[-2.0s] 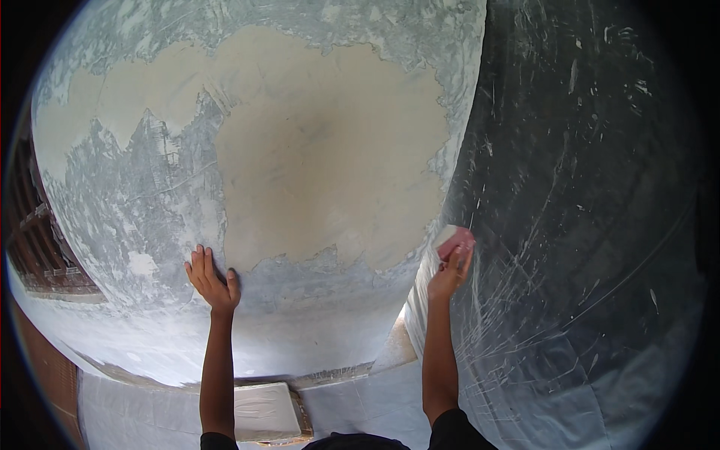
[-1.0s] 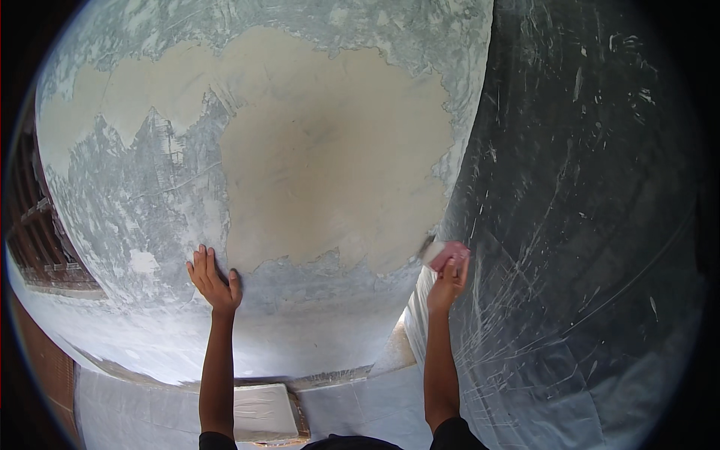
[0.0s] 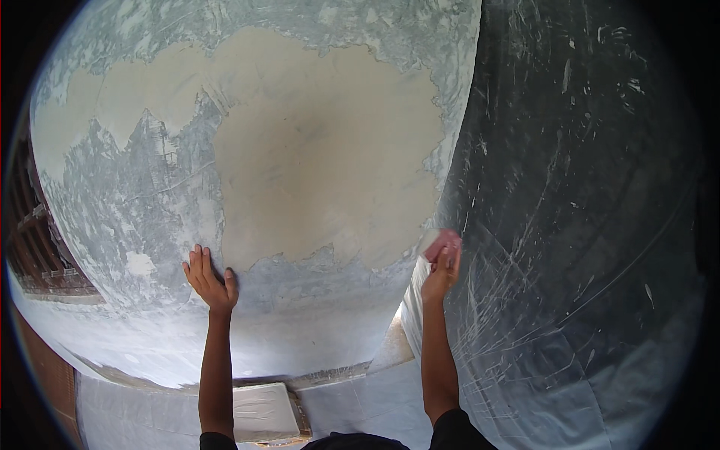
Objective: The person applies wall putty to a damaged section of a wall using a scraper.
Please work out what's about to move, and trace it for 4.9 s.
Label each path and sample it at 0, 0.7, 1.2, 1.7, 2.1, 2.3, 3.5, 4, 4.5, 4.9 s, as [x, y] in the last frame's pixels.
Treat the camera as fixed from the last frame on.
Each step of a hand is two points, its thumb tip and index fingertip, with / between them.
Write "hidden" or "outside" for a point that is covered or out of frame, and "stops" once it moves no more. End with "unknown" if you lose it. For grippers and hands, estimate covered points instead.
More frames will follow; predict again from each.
pink plastic putty scraper: [441, 244] [411, 246] [408, 251] [415, 257] [390, 261] [417, 272] [281, 420] [275, 430] [269, 432] [257, 432]
right hand: [444, 250]/[454, 242] [422, 251]/[434, 237] [409, 257]/[422, 243] [416, 263]/[426, 252] [400, 268]/[413, 254] [422, 281]/[432, 273] [286, 420]/[290, 415] [281, 429]/[277, 425] [273, 430]/[268, 428] [257, 429]/[255, 426]

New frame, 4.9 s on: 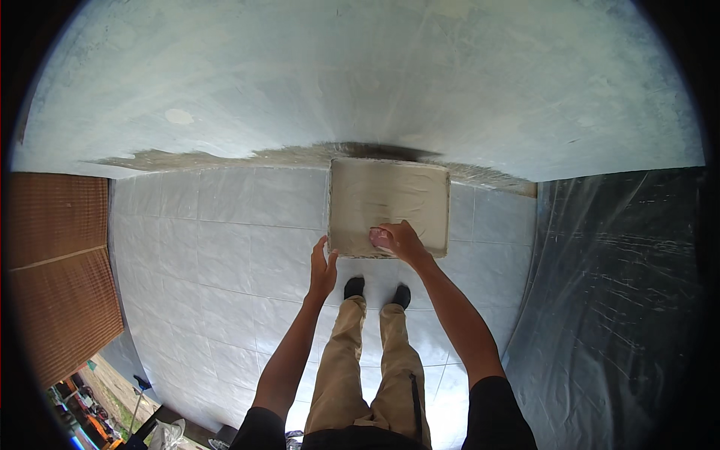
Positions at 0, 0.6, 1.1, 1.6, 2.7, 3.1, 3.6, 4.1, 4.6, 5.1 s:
pink plastic putty scraper: [380, 238] [393, 239] [459, 231] [660, 186] [670, 117] [666, 154] hidden hidden hidden [683, 147]
left hand: [334, 251]/[324, 237] [329, 251]/[319, 235] [380, 192]/[376, 163] [650, 117]/[648, 60] unknown
right hand: [383, 234]/[379, 228] [404, 229]/[402, 226] [478, 236]/[467, 225] [661, 209]/[660, 194] [660, 127]/[678, 125] [660, 170]/[673, 162] unknown

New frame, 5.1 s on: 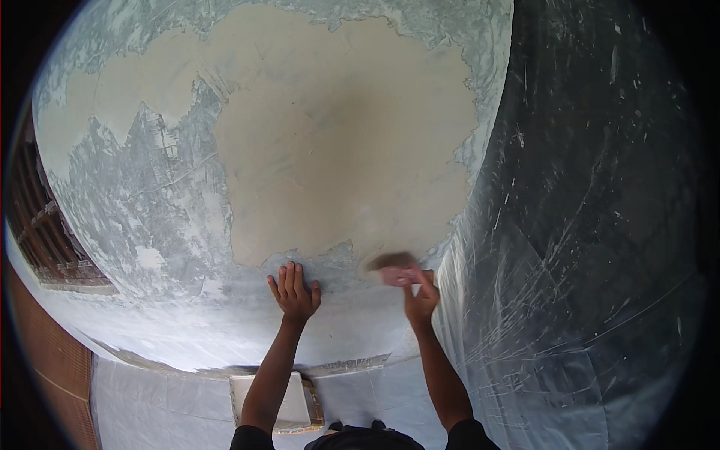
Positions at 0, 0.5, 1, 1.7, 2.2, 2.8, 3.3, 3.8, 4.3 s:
pink plastic putty scraper: [399, 274] [380, 275] [391, 257] [431, 252] [437, 256] [410, 263] [450, 249] [451, 258] [436, 256]
right hand: [412, 277]/[420, 263] [396, 279]/[401, 265] [406, 262]/[410, 247] [430, 260]/[441, 246] [439, 265]/[448, 253] [419, 268]/[429, 255] [451, 259]/[464, 248] [455, 263]/[465, 251] [441, 261]/[452, 248]

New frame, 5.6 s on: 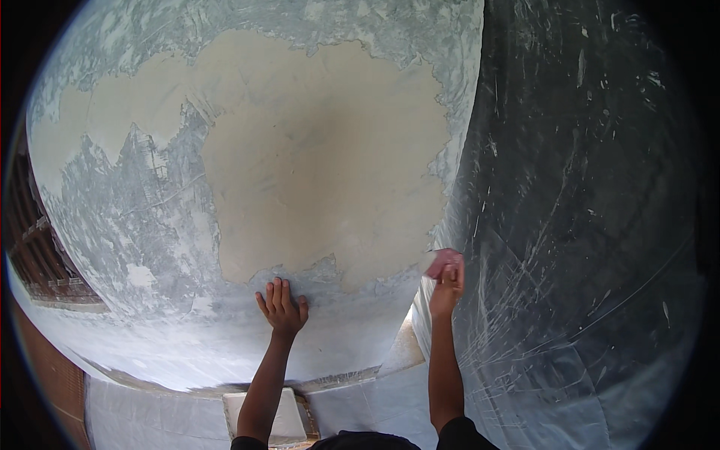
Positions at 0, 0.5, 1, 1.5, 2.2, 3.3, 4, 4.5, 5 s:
pink plastic putty scraper: [442, 263] [403, 291] [432, 275] [435, 278] [358, 294] [383, 283] [439, 278] [440, 276] [438, 268]
right hand: [448, 268]/[457, 257] [405, 295]/[408, 291] [436, 279]/[442, 273] [443, 286]/[444, 281] [370, 298]/[372, 289] [393, 289]/[394, 283] [443, 286]/[443, 281] [446, 284]/[446, 278] [442, 278]/[442, 275]

